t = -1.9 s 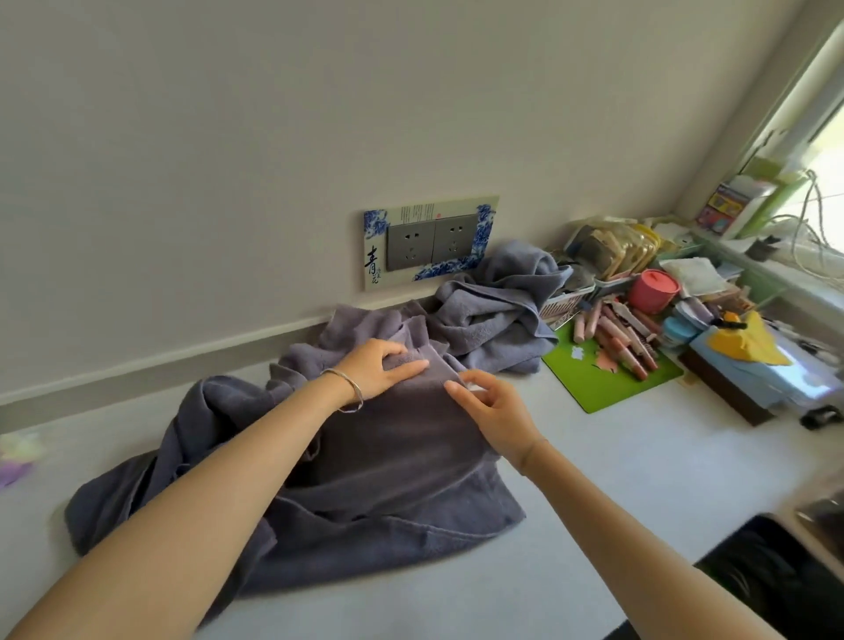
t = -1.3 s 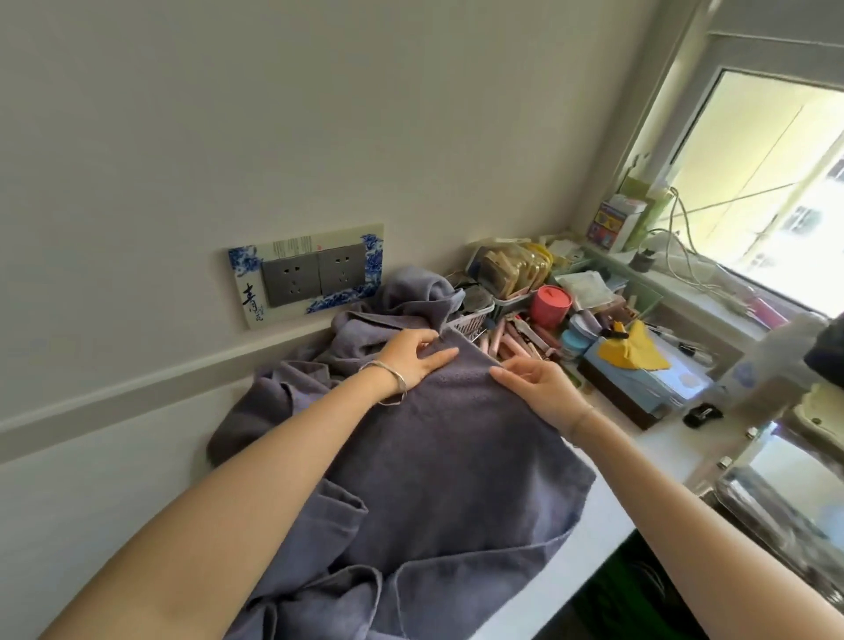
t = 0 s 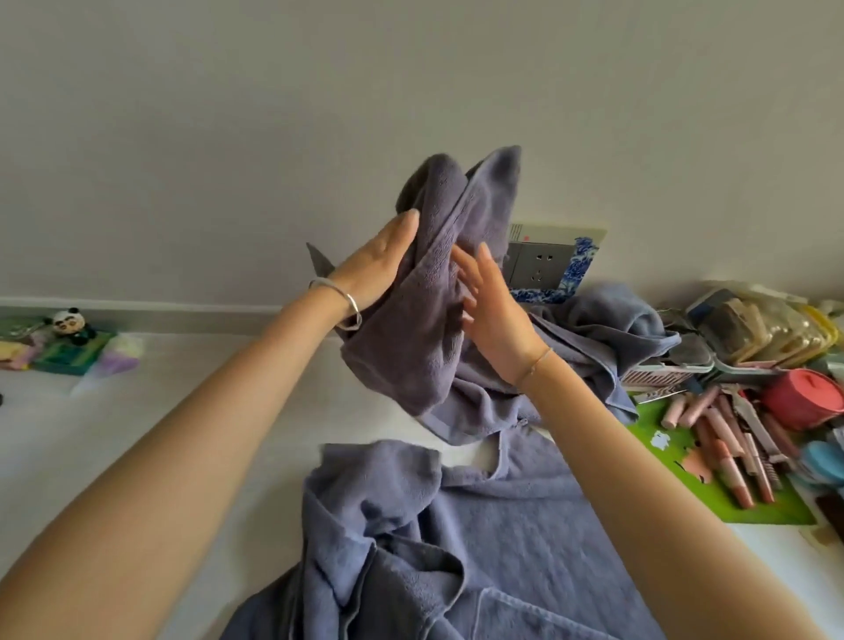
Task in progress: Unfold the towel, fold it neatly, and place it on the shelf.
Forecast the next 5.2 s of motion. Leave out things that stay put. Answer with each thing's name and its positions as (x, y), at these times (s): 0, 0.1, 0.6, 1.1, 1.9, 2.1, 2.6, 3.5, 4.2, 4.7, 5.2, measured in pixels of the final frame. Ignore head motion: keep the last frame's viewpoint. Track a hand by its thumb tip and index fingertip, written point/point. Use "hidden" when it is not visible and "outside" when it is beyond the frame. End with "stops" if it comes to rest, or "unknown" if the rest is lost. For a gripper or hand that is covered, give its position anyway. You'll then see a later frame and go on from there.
large gray-purple towel: (448, 554) (448, 554) (445, 582) (397, 598) (204, 541) (184, 544) (111, 554) (84, 534) (91, 550) (108, 500) (166, 505)
crumpled mauve-gray towel: (429, 290) (416, 283) (388, 351) stops
left hand: (409, 214)/(411, 208) (405, 225)/(409, 222) (363, 448)/(350, 452) (349, 439)/(339, 430) outside outside outside outside outside outside outside
right hand: (472, 245)/(440, 243) (445, 264)/(420, 258) (409, 423)/(422, 441) (351, 401)/(340, 407) (34, 399)/(92, 386) outside/(34, 433) outside outside outside (3, 352)/(61, 318) (58, 369)/(69, 333)

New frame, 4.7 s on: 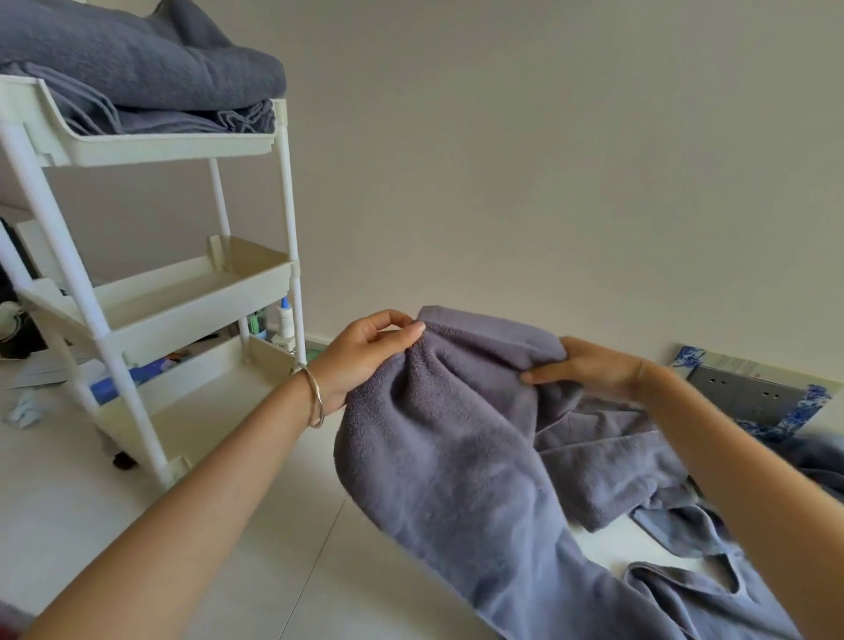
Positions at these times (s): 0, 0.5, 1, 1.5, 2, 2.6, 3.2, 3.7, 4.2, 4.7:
large gray-purple towel: (494, 501) (429, 524) (412, 554) (445, 555) (463, 553) (571, 484) (616, 378) outside (628, 472) (495, 554)
left hand: (425, 329)/(423, 331) (320, 453)/(320, 462) (375, 476)/(374, 451) (379, 483)/(358, 449) (459, 465)/(452, 488) (557, 357)/(542, 356) (578, 79)/(559, 108) outside (494, 197)/(483, 231) (449, 422)/(434, 429)
right hand: (518, 386)/(509, 370) (415, 399)/(414, 375) (423, 455)/(425, 470) (458, 493)/(469, 501) (467, 493)/(478, 492) (581, 432)/(564, 432) (818, 334)/(738, 343) outside outside/(822, 340) (588, 485)/(587, 493)

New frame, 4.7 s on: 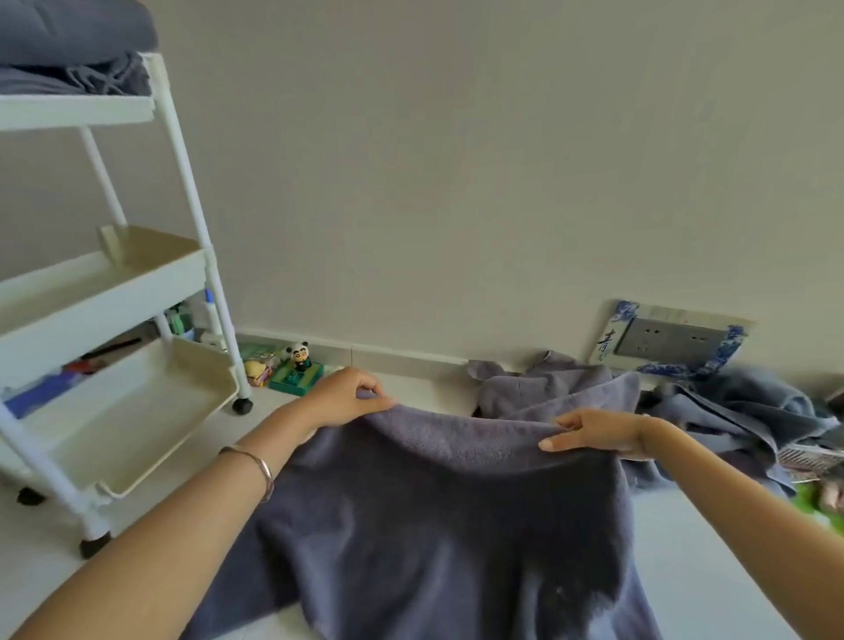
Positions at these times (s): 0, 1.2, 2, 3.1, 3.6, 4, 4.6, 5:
large gray-purple towel: (455, 528) (402, 559) (382, 538) (442, 535) (433, 530) (428, 542) (637, 594) (843, 594)
left hand: (399, 403)/(384, 413) (279, 431)/(266, 438) (288, 434)/(262, 400) (585, 528)/(574, 490) (537, 517)/(542, 496) (579, 545)/(571, 514) (825, 517)/(815, 524) outside
right hand: (539, 447)/(539, 454) (376, 441)/(381, 431) (332, 410)/(332, 382) (609, 598)/(607, 602) (514, 596)/(495, 583) (595, 626)/outside outside outside

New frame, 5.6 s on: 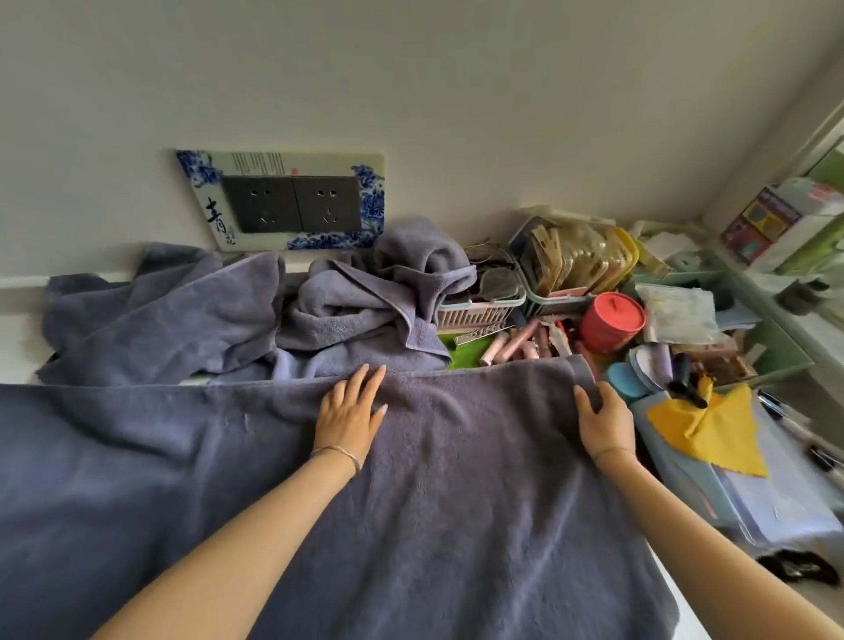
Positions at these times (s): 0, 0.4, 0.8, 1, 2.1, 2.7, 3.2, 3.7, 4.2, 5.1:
large gray-purple towel: (356, 508) (364, 500) (336, 506) (328, 505) (304, 529) (300, 520) (256, 533) outside outside outside
left hand: (382, 412)/(375, 382) (381, 343)/(372, 350) (455, 489)/(449, 441) (458, 495)/(447, 449) (490, 549)/(490, 547) (511, 524)/(504, 525) (474, 478)/(487, 468) (199, 476)/(241, 486) outside outside
right hand: (576, 390)/(587, 395) (604, 371)/(605, 384) (580, 432)/(601, 435) (579, 479)/(607, 482) (530, 407)/(532, 394) (508, 374)/(508, 338) (509, 345)/(517, 326) (344, 285)/(341, 245) outside outside

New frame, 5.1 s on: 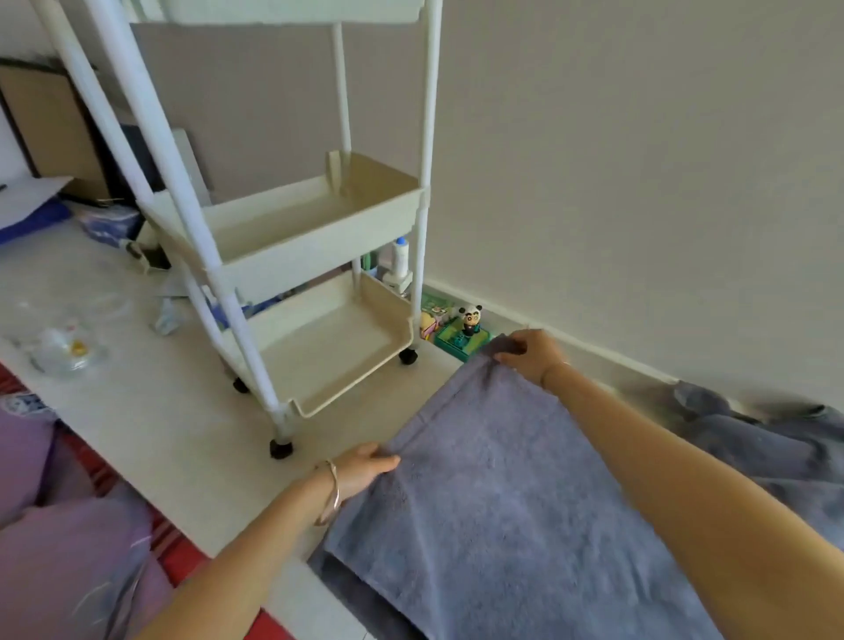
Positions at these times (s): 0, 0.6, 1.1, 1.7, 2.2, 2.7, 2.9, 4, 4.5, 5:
large gray-purple towel: (521, 521) (505, 520) (562, 540) (600, 604) (585, 625) (587, 619) (584, 616) (568, 582) (544, 592) (545, 603)
left hand: (400, 460)/(403, 468) (383, 496)/(364, 489) (368, 520)/(347, 522) (340, 548)/(332, 563) (322, 554)/(321, 555) (345, 528)/(328, 515) (326, 535)/(319, 500) (443, 387)/(424, 393) (505, 485)/(507, 446) (563, 624)/(566, 575)
right hand: (499, 356)/(504, 357) (480, 387)/(496, 366) (452, 456)/(459, 436) outside/(409, 620) outside (437, 598)/(438, 575) (442, 586)/(445, 558) (494, 484)/(503, 451) (545, 547)/(556, 510) outside/(654, 621)

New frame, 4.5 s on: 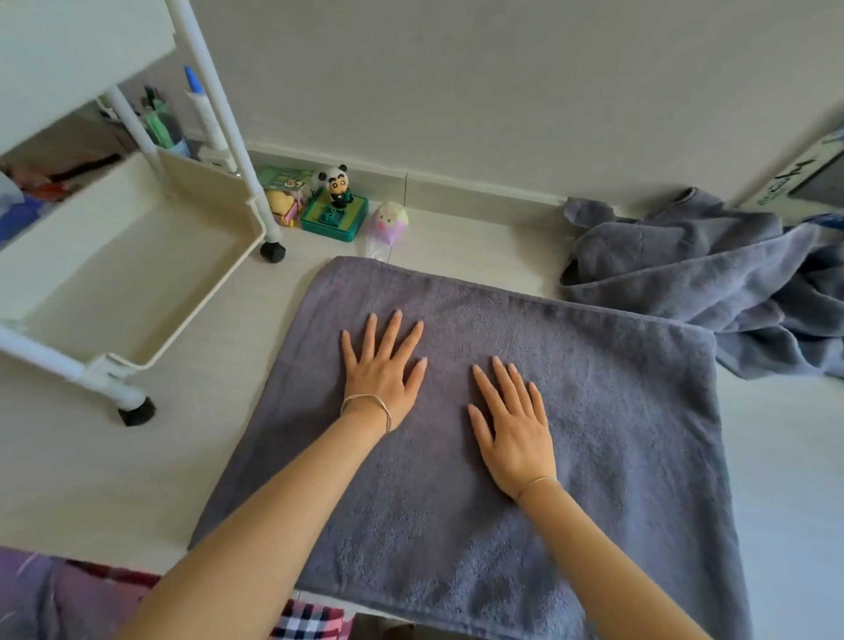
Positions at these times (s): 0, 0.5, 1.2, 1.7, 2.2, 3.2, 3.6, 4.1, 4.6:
large gray-purple towel: (481, 442) (484, 451) (474, 457) (472, 476) (492, 462) (498, 482) (504, 506) (419, 481) (428, 464)
left hand: (423, 360)/(417, 319) (503, 464)/(498, 420) (579, 458)/(562, 406) (588, 497)/(570, 459) (604, 395)/(580, 345) (611, 480)/(583, 441) (619, 581)/(576, 473) (351, 446)/(356, 412) (373, 441)/(370, 407)
right hand: (474, 404)/(479, 365) (571, 471)/(577, 428) (665, 506)/(671, 452) (686, 507)/(685, 465) (657, 387)/(654, 348) (729, 498)/(717, 485) (776, 546)/(752, 509) (466, 426)/(455, 389) (482, 464)/(480, 408)

